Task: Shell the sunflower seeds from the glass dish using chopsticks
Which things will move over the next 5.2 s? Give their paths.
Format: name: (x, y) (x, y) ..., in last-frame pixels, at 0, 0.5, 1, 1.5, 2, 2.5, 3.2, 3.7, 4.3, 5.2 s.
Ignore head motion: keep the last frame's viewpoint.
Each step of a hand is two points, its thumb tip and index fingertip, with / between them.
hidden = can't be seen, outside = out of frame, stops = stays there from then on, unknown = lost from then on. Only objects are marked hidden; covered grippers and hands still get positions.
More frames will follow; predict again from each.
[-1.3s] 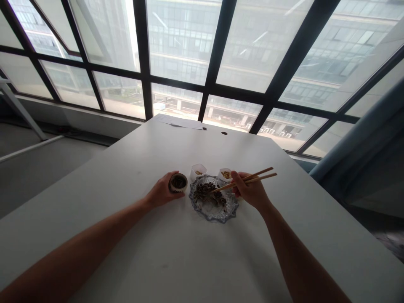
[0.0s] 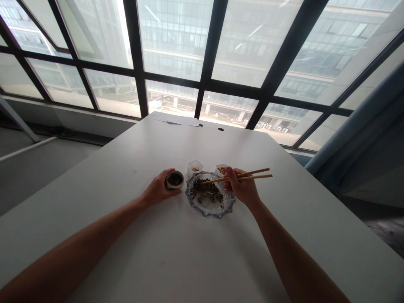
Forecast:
pair of wooden chopsticks: (237, 178) (216, 176) (232, 184) (237, 177) (243, 173) (227, 181) (227, 183) (231, 178) (228, 180) (244, 172)
right hand: (225, 166)/(224, 178) (206, 167)/(206, 180) (215, 179)/(222, 192) (225, 165)/(224, 178) (232, 160)/(226, 173) (217, 170)/(218, 183) (212, 174)/(217, 186) (221, 167)/(222, 182) (214, 171)/(219, 184) (240, 159)/(239, 171)

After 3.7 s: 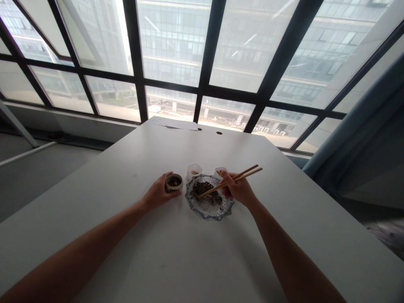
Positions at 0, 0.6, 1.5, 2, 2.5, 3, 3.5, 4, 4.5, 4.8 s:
pair of wooden chopsticks: (230, 181) (226, 183) (242, 175) (222, 175) (238, 179) (241, 180) (258, 173) (291, 170) (299, 172) (281, 173)
small cream ceramic cup: (238, 187) (238, 187) (238, 187) (238, 187) (238, 187) (238, 187) (238, 187) (241, 187) (245, 191) (245, 191)
left hand: (180, 192)/(174, 173) (180, 192)/(174, 172) (181, 192)/(175, 173) (181, 193)/(175, 173) (181, 193)/(175, 174) (180, 192)/(175, 174) (179, 184)/(174, 166) (239, 197)/(239, 172) (238, 200)/(248, 178) (238, 200)/(248, 177)
right hand: (219, 170)/(221, 185) (213, 174)/(218, 187) (238, 162)/(238, 173) (214, 164)/(209, 176) (224, 171)/(227, 183) (226, 173)/(231, 186) (251, 157)/(248, 171) (278, 158)/(273, 173) (281, 159)/(280, 176) (265, 165)/(268, 178)

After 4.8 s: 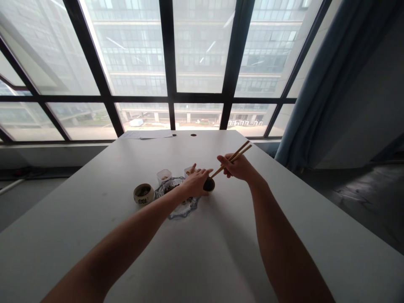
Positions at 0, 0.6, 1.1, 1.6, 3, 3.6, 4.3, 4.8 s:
pair of wooden chopsticks: (230, 161) (238, 155) (205, 174) (203, 176) (224, 161) (204, 178) (202, 173) (204, 172)
small cream ceramic cup: (208, 184) (204, 182) hidden hidden (174, 182) stops
left hand: (209, 194)/(214, 171) (205, 189)/(209, 170) (148, 183)/(149, 177) (147, 191)/(147, 182) (148, 194)/(147, 183) (148, 193)/(147, 183) (149, 193)/(147, 183) (152, 199)/(145, 182)
right hand: (215, 157)/(223, 168) (226, 142)/(228, 158) (190, 171)/(202, 182) (187, 176)/(200, 186) (205, 156)/(215, 169) (189, 173)/(203, 185) (187, 169)/(198, 181) (191, 166)/(198, 177)

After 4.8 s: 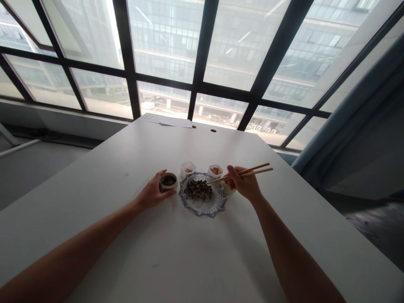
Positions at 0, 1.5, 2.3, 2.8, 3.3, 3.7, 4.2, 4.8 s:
pair of wooden chopsticks: (239, 175) (227, 183) (224, 184) (223, 183) (224, 184) (221, 186) (228, 184) (232, 178)
right hand: (227, 165)/(229, 178) (214, 174)/(216, 187) (211, 174)/(212, 186) (211, 174)/(212, 185) (212, 174)/(211, 186) (207, 179)/(212, 191) (214, 175)/(215, 187) (219, 167)/(218, 179)

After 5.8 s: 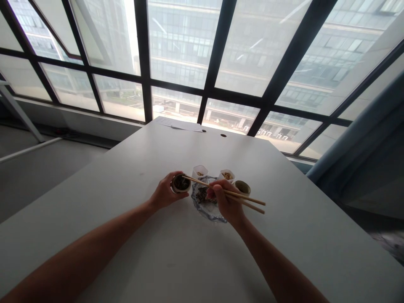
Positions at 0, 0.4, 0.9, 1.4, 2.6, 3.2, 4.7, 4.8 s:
pair of wooden chopsticks: (224, 192) (238, 189) (244, 181) (249, 181) (249, 185) (243, 190) (299, 175) (297, 177)
small cream ceramic cup: (242, 189) (242, 189) (242, 189) (242, 189) hidden hidden (249, 191) (250, 193)
left hand: (188, 194)/(183, 173) (188, 192)/(181, 173) (188, 192)/(181, 173) (188, 193)/(181, 174) (189, 194)/(182, 175) (188, 192)/(182, 175) (244, 198)/(245, 176) (243, 199)/(248, 178)
right hand: (217, 183)/(212, 189) (224, 181)/(226, 191) (238, 169)/(234, 181) (247, 167)/(245, 178) (236, 175)/(236, 189) (226, 187)/(231, 194) (283, 163)/(281, 178) (280, 166)/(278, 180)

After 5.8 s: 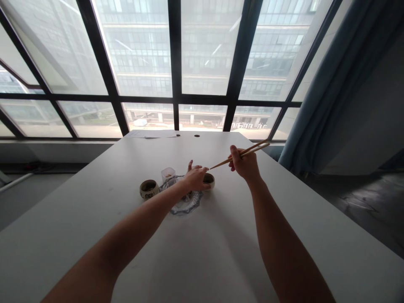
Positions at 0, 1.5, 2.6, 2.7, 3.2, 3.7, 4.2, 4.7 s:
pair of wooden chopsticks: (239, 156) (211, 167) (227, 162) (225, 163) (206, 173) (203, 174) (199, 177) (213, 172)
small cream ceramic cup: (208, 182) (197, 180) stops
left hand: (211, 187)/(211, 171) (156, 195)/(151, 179) (156, 194)/(151, 179) stops
right hand: (230, 144)/(229, 159) (207, 154)/(207, 167) (213, 155)/(219, 167) (211, 157)/(219, 170) (192, 167)/(199, 179) (189, 167)/(195, 180) (187, 169)/(192, 181) (211, 161)/(210, 171)

